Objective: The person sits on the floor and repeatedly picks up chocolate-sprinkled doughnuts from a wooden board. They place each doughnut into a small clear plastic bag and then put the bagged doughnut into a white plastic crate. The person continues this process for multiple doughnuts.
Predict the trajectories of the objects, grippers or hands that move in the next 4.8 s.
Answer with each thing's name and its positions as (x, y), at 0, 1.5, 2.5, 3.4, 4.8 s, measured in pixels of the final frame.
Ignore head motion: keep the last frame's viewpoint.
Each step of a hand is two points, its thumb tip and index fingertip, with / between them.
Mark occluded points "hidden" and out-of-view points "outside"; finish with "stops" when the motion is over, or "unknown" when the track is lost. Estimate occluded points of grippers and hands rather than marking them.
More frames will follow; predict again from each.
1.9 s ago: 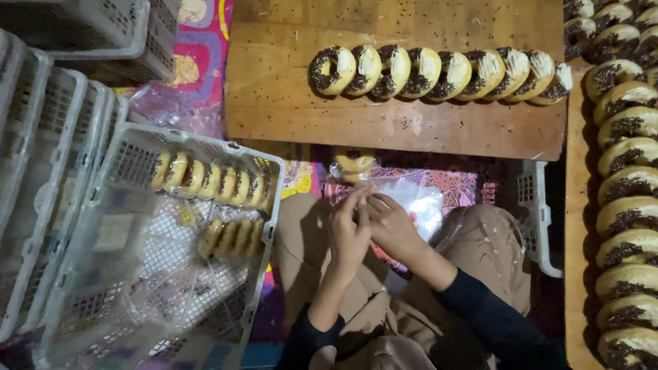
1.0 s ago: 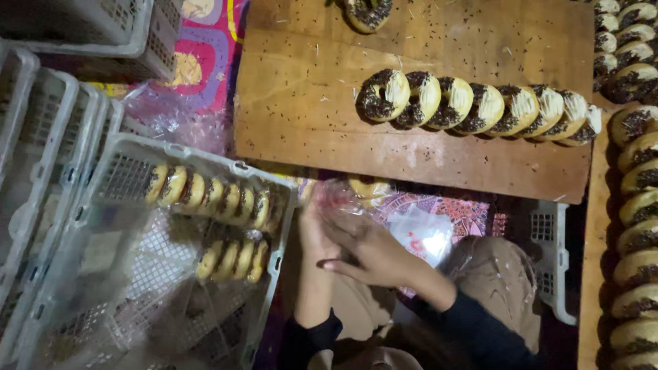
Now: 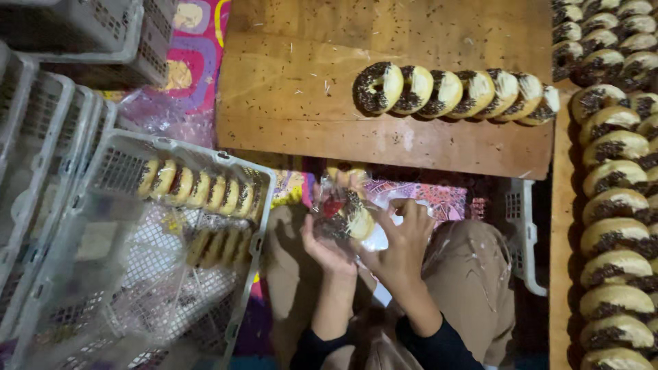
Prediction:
chocolate-sprinkled doughnut: (347, 216) (404, 324) (315, 248) (359, 185) (303, 363)
clear plastic bag: (337, 209) (406, 328) (317, 251) (359, 186) (302, 364)
stack of bagged doughnuts: (347, 175) (347, 175) (347, 175) (347, 175) (294, 314)
left hand: (304, 216)/(317, 188) (402, 365)/(405, 350) (297, 260)/(290, 264) (354, 174)/(343, 166) outside/(280, 322)
right hand: (352, 243)/(369, 204) (445, 317)/(441, 300) (341, 258)/(339, 258) (367, 186)/(377, 184) outside/(290, 293)

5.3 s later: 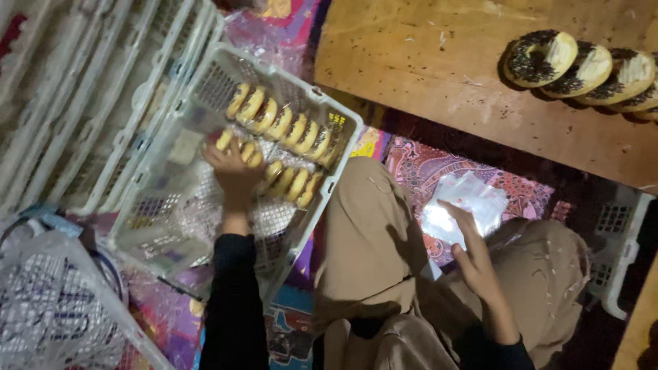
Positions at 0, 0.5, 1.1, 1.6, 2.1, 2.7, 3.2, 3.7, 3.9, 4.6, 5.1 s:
chocolate-sprinkled doughnut: (223, 143) (236, 148) stops
clear plastic bag: (223, 143) (236, 148) stops
stack of bagged doughnuts: (247, 153) (267, 156) (262, 162) stops
chocolate-sprinkled doughnut: (541, 59) (541, 59) (541, 59) (541, 59) (541, 59) (541, 59) (539, 81) (470, 199) (479, 200) (517, 312) (453, 291)
clear plastic bag: hidden (478, 209) (496, 217) (487, 230) (607, 248) (495, 174) (413, 140) (478, 191) (489, 199) (528, 340) (462, 300)
left hand: (260, 150)/(228, 129) (288, 141)/(230, 128) (510, 211)/(504, 192) (521, 232)/(514, 227) (481, 206)/(485, 202) (480, 161)/(484, 165) (371, 126)/(404, 119) (450, 183)/(473, 151) (480, 214)/(507, 176) (495, 320)/(511, 327) (451, 295)/(453, 279)
right hand: (453, 245)/(445, 204) (492, 206)/(502, 196) (505, 239)/(507, 225) (492, 262)/(493, 251) (572, 252)/(580, 235) (480, 236)/(494, 197) (540, 107)/(588, 51) (479, 237)/(526, 192) (509, 253)/(536, 219) (572, 362)/(563, 337) (577, 260)/(595, 237)

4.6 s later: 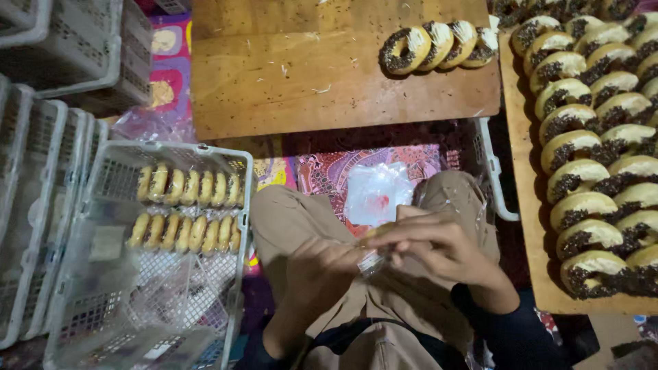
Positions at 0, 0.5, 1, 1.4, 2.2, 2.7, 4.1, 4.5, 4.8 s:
chocolate-sprinkled doughnut: (368, 242) (309, 246) (279, 185) (310, 192) (311, 161) stops
clear plastic bag: (370, 255) (307, 248) (279, 187) (309, 196) (311, 161) stops
chocolate-sprinkled doughnut: (405, 50) (405, 50) (405, 50) (405, 50) (405, 50) (400, 53) (319, 196) (322, 197) (345, 220)
clear plastic bag: hidden hidden hidden (380, 191) (401, 159) (288, 175) (317, 193) (316, 196) (341, 224)
left hand: (356, 255)/(364, 253) (294, 246)/(296, 235) (259, 199)/(257, 201) (295, 204)/(288, 208) (385, 195)/(385, 172) (265, 170)/(276, 166) (296, 202)/(293, 159) (328, 205)/(338, 181) (326, 218)/(316, 201)
right hand: (389, 251)/(374, 236) (416, 188)/(413, 165) (311, 186)/(309, 185) (379, 205)/(382, 199) (384, 186)/(385, 160) (411, 86)/(415, 24) (334, 228)/(336, 179) (357, 224)/(352, 198) (360, 241)/(357, 234)

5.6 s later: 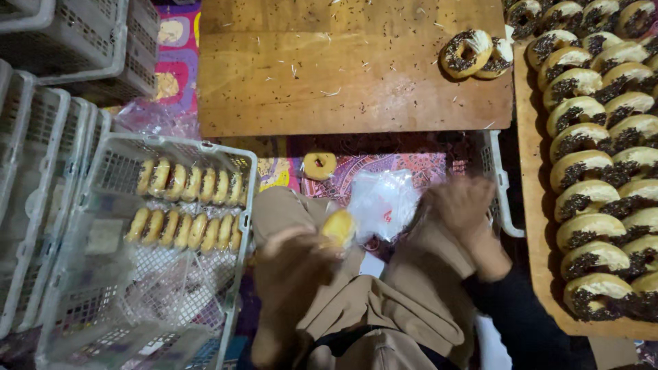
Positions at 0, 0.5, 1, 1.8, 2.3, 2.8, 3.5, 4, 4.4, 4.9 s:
chocolate-sprinkled doughnut: (335, 232) (309, 208) (313, 205) (320, 162) stops
clear plastic bag: (336, 233) (309, 205) (313, 209) (320, 164) stops
chocolate-sprinkled doughnut: (497, 58) (497, 58) (497, 58) (497, 58) (497, 58) (497, 58) (497, 58) (497, 58) (479, 60) (474, 63)
clear plastic bag: hidden hidden (383, 198) (407, 176) (434, 168) (459, 187) (490, 170) (323, 194) (316, 195) (311, 210)
left hand: (334, 245)/(339, 245) (281, 176)/(279, 178) (296, 207)/(295, 208) (418, 191)/(424, 179) (405, 204)/(412, 197) (396, 193)/(398, 176) (376, 188)/(382, 171) (324, 192)/(322, 184) (295, 188)/(309, 179) (286, 203)/(302, 195)
right hand: (441, 175)/(438, 164) (337, 166)/(335, 175) (357, 214)/(365, 212) (405, 213)/(399, 200) (414, 183)/(421, 173) (440, 197)/(446, 186) (456, 182)/(476, 148) (457, 116)/(472, 71) (479, 91)/(495, 37) (476, 88)/(512, 25)

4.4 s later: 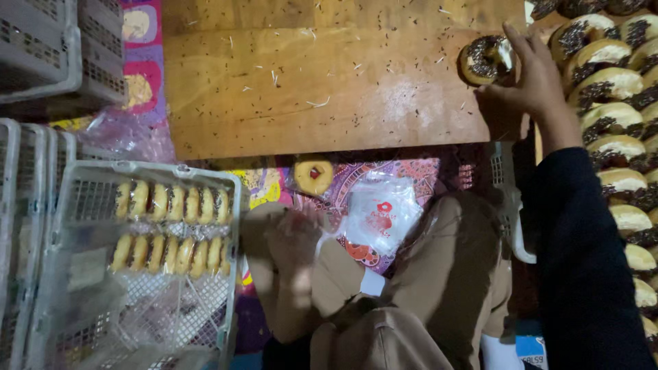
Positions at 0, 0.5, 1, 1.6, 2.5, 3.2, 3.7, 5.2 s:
chocolate-sprinkled doughnut: (486, 61) (480, 66) (414, 110) (390, 140) (355, 279) (348, 275) outside (294, 298)
clear plastic bag: (303, 224) (300, 239) (293, 239) (284, 250) (351, 260) (346, 263) outside (300, 281)
left hand: (280, 218)/(295, 208) (272, 233)/(289, 224) (262, 236)/(280, 227) (254, 248)/(271, 240) (311, 251)/(329, 220) (338, 259)/(350, 241) (383, 363)/(387, 362) (253, 266)/(259, 272)
right hand: (487, 95)/(506, 32) (482, 94)/(527, 18) (414, 133)/(454, 83) (380, 164)/(430, 120) (355, 289)/(405, 240) (369, 297)/(375, 269) (424, 354)/(413, 318) (313, 235)/(316, 250)

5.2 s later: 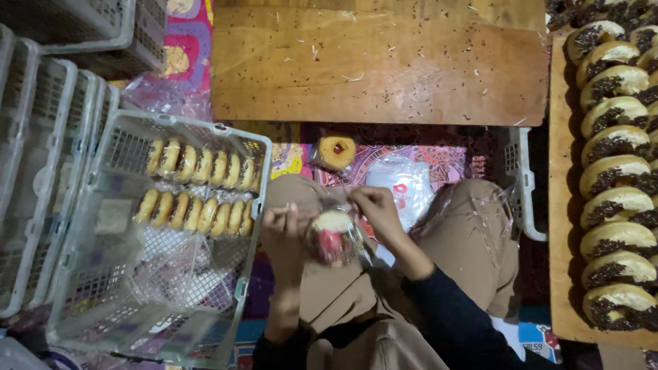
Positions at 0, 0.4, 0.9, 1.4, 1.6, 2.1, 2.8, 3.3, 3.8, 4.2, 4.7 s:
chocolate-sprinkled doughnut: hidden hidden hidden (341, 167) (340, 167) (308, 172) (286, 272) (226, 281) (236, 259) hidden hidden
clear plastic bag: hidden hidden hidden (341, 167) (340, 167) (308, 172) (286, 272) (226, 281) (236, 259) hidden hidden
chocolate-sprinkled doughnut: (336, 150) (336, 150) (336, 150) (342, 159) (341, 159) (312, 182) (294, 289) (214, 278) (222, 258) hidden hidden
clear plastic bag: (335, 152) (335, 152) (335, 152) (342, 159) (341, 159) (312, 182) (294, 289) (215, 277) (222, 258) hidden hidden
chocolate-sprinkled doughnut: (332, 236) (301, 207) (302, 223) (343, 148) (343, 149) (317, 197) (305, 306) (202, 274) (207, 259) hidden hidden
clear plastic bag: (332, 230) (302, 209) (305, 225) (343, 148) (343, 149) (317, 197) (305, 306) (202, 274) (207, 259) hidden hidden
left hand: (291, 208)/(295, 216) (285, 229)/(283, 233) (293, 241)/(282, 239) (329, 144)/(313, 134) (334, 135)/(314, 141) (319, 207)/(279, 182) (319, 311)/(273, 276) (227, 276)/(189, 274) (242, 265)/(218, 252) (270, 237)/(232, 224) (357, 219)/(346, 197)
right hand: (347, 189)/(348, 205) (330, 208)/(329, 210) (339, 219)/(340, 209) (347, 143)/(361, 138) (349, 146)/(355, 150) (323, 212)/(334, 162) (308, 325)/(289, 243) (350, 249)/(340, 223) (397, 224)/(388, 209) (424, 241)/(421, 231) (463, 306)/(476, 284)

